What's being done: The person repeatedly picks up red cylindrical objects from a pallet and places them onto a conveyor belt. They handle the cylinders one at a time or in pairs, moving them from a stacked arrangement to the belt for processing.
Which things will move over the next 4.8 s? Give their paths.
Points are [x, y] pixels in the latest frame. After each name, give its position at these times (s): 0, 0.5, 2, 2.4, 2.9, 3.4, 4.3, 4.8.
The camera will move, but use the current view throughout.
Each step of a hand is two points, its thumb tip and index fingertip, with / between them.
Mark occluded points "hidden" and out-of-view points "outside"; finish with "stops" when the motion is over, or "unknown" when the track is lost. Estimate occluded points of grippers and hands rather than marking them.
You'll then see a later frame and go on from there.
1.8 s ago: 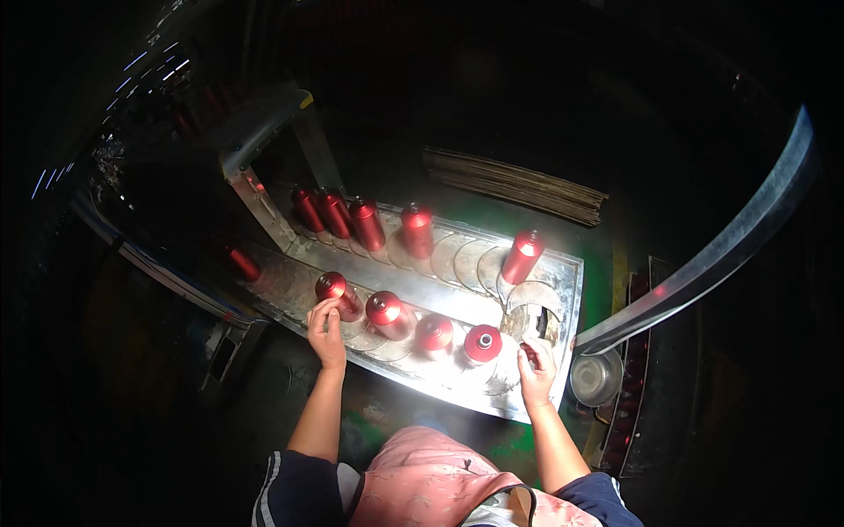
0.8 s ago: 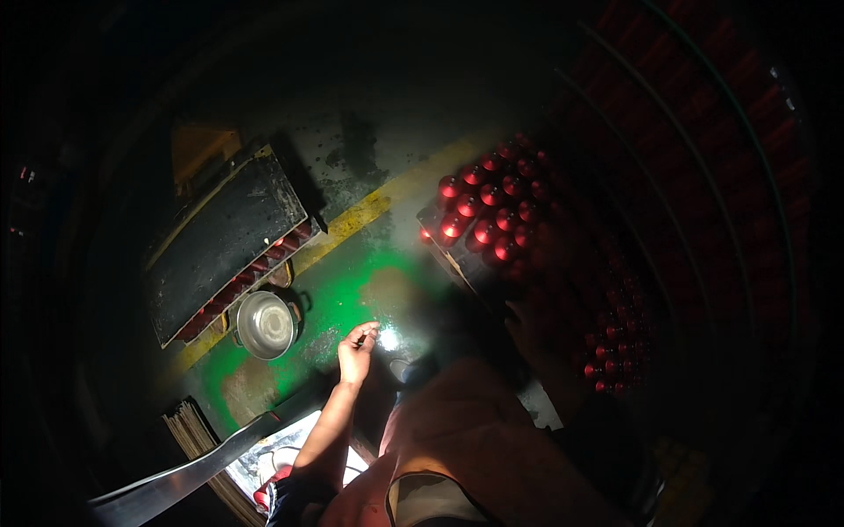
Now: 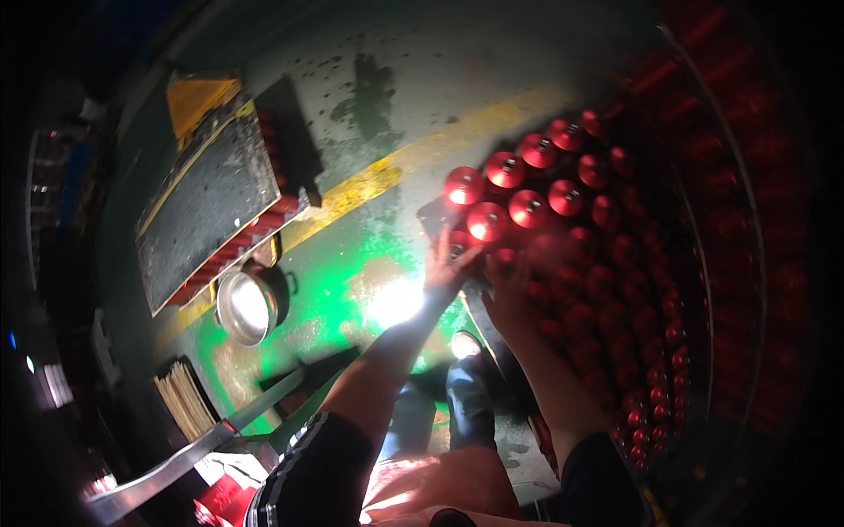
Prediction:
red metal cylinder: [458, 246] [407, 297] [147, 360] [146, 357] [137, 354] [152, 363] outside outside
red metal cylinder: [504, 263] [504, 269] [125, 284] [126, 291] [125, 289] [151, 270] [203, 437] outside
left hand: [469, 270]/[481, 247] [408, 317]/[404, 299] [142, 365]/[141, 343] [144, 362]/[143, 340] [137, 358]/[136, 337] [152, 390]/[153, 362] outside outside
right hand: [486, 291]/[493, 256] [493, 284]/[488, 257] [143, 283]/[127, 316] [144, 287]/[131, 318] [141, 281]/[129, 311] [158, 257]/[153, 295] [166, 420]/[171, 423] outside

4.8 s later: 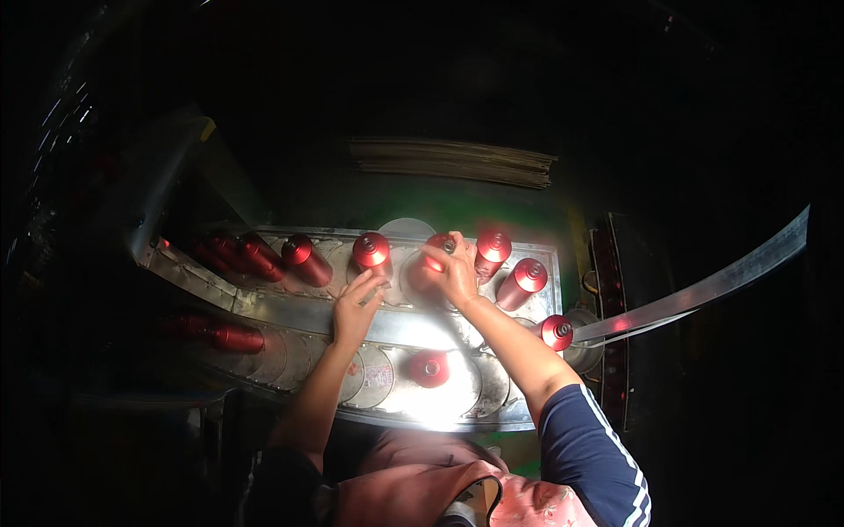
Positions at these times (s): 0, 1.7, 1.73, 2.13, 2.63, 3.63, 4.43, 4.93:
red metal cylinder: hidden outside outside outside outside [700, 292] [698, 261] [720, 297]
red metal cylinder: hidden hidden hidden outside outside [757, 338] [753, 304] [754, 367]
left hand: [383, 296]/[381, 279] outside outside outside outside [681, 293]/[686, 312] [675, 264]/[687, 282] [691, 297]/[696, 317]
right hand: [427, 273]/[423, 248] outside outside outside outside [729, 364]/[725, 341] [723, 322]/[716, 300] [730, 376]/[720, 361]

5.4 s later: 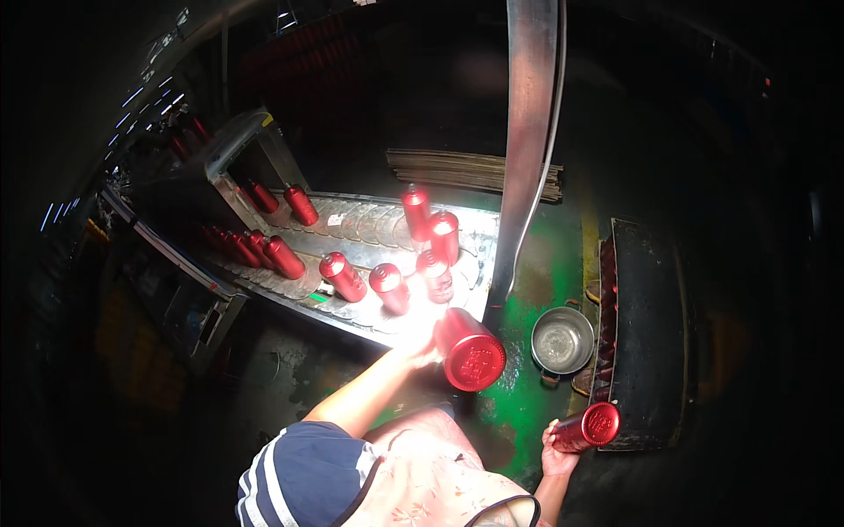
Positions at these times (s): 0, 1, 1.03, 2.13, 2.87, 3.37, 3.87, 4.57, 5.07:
red metal cylinder: [468, 349] [293, 184] [288, 178] [299, 204] hidden hidden hidden hidden hidden
red metal cylinder: [585, 428] [305, 179] [310, 181] [323, 210] hidden hidden hidden hidden hidden
black board with yellow stripe: [649, 336] [649, 336] [649, 336] [649, 336] [649, 336] [649, 332] [657, 335] [701, 295] [659, 225]
left hand: [445, 302]/[469, 311] [313, 203]/[313, 190] [310, 206]/[310, 193] [435, 325]/[442, 321] [609, 331]/[607, 332] [604, 336]/[597, 337] [628, 326]/[620, 329] [680, 296]/[677, 302] [628, 232]/[622, 235]
right hand: [585, 433]/[567, 420] [328, 207]/[325, 191] [329, 209]/[327, 193] [555, 403]/[557, 391] [614, 474]/[614, 476] [620, 457]/[621, 462] [638, 475]/[633, 476] [697, 457]/[686, 459] [720, 352]/[714, 358]

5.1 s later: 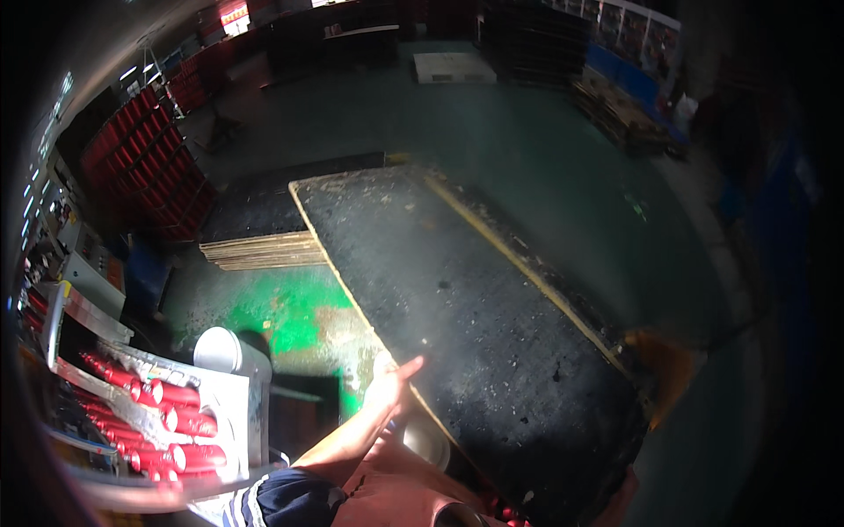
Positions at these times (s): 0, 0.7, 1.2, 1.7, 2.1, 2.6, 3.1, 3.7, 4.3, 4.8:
black board with yellow stripe: [481, 329] [340, 224] [312, 200] [313, 208] [316, 208] [289, 214] stops
left hand: [415, 362]/[410, 363] [286, 261]/[290, 262] [268, 241]/[269, 245] [286, 272]/[286, 292] [290, 271]/[289, 285] [284, 289]/[287, 292] [266, 335]/[272, 334] [286, 440]/[289, 439] [204, 441]/[211, 451] [155, 441]/[159, 458]
right hand: [624, 468]/[619, 465] [497, 217]/[500, 224] [434, 186]/[437, 192] [425, 233]/[435, 247] [418, 227]/[422, 238] [404, 222]/[416, 224] [304, 243]/[303, 244] [174, 421]/[164, 423] [159, 440]/[152, 442] [133, 423]/[128, 422]

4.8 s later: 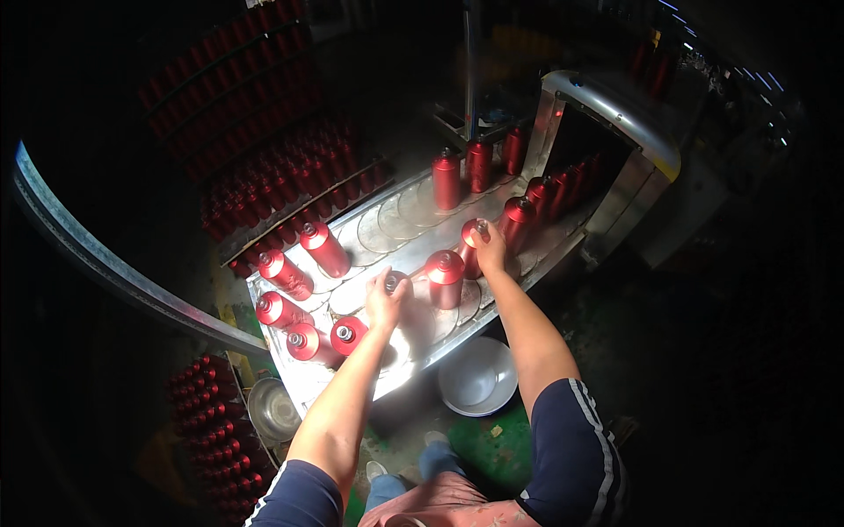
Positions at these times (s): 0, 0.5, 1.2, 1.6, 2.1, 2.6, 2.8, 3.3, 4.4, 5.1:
red metal cylinder: hidden hidden outside outside outside outside outside [297, 517] [464, 337] [498, 236]
red metal cylinder: hidden hidden hidden [256, 503] [260, 502] [251, 502] [247, 502] [317, 491] [554, 318] [586, 197]
left hand: [406, 283]/[388, 267] [441, 348]/[423, 314] outside outside outside outside outside [283, 516]/[275, 496] [470, 336]/[492, 339] [481, 220]/[478, 204]
right hand: [470, 232]/[479, 220] [517, 255]/[529, 241] [299, 483]/[288, 478] [286, 507]/[271, 505] [282, 501]/[270, 503] [277, 499]/[264, 503] [282, 501]/[263, 496] [370, 475]/[383, 442] [548, 329]/[522, 324] [580, 214]/[587, 199]

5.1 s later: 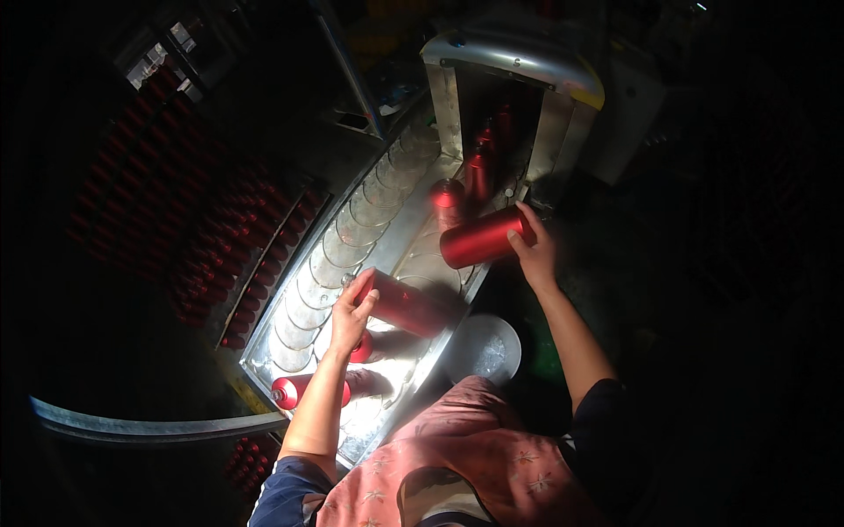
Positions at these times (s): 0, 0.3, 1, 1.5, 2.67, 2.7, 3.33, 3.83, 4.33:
red metal cylinder: [402, 304] [427, 264] [459, 201] [459, 201] hidden hidden hidden hidden hidden
red metal cylinder: [487, 237] [444, 211] [507, 129] [507, 129] hidden hidden hidden hidden hidden
red metal cylinder: [356, 347] [356, 347] [437, 232] [455, 187] hidden hidden hidden hidden hidden
red metal cylinder: [460, 480] [460, 480] [460, 480] [460, 480] [460, 480] [460, 480] outside outside outside
red metal cylinder: [369, 459] [369, 459] [369, 459] [369, 459] [369, 459] [369, 459] [384, 450] [419, 443] [479, 349]
left hand: [377, 293]/[371, 270] [430, 276]/[431, 252] [439, 237]/[430, 215] [497, 377]/[494, 371] outside outside outside outside outside/[333, 513]
right hand: [508, 230]/[516, 202] [435, 226]/[428, 202] [544, 262]/[543, 245] [530, 351]/[520, 339] [368, 525]/outside [364, 522]/outside [354, 520]/[342, 526] outside/[338, 521] [452, 484]/[452, 442]

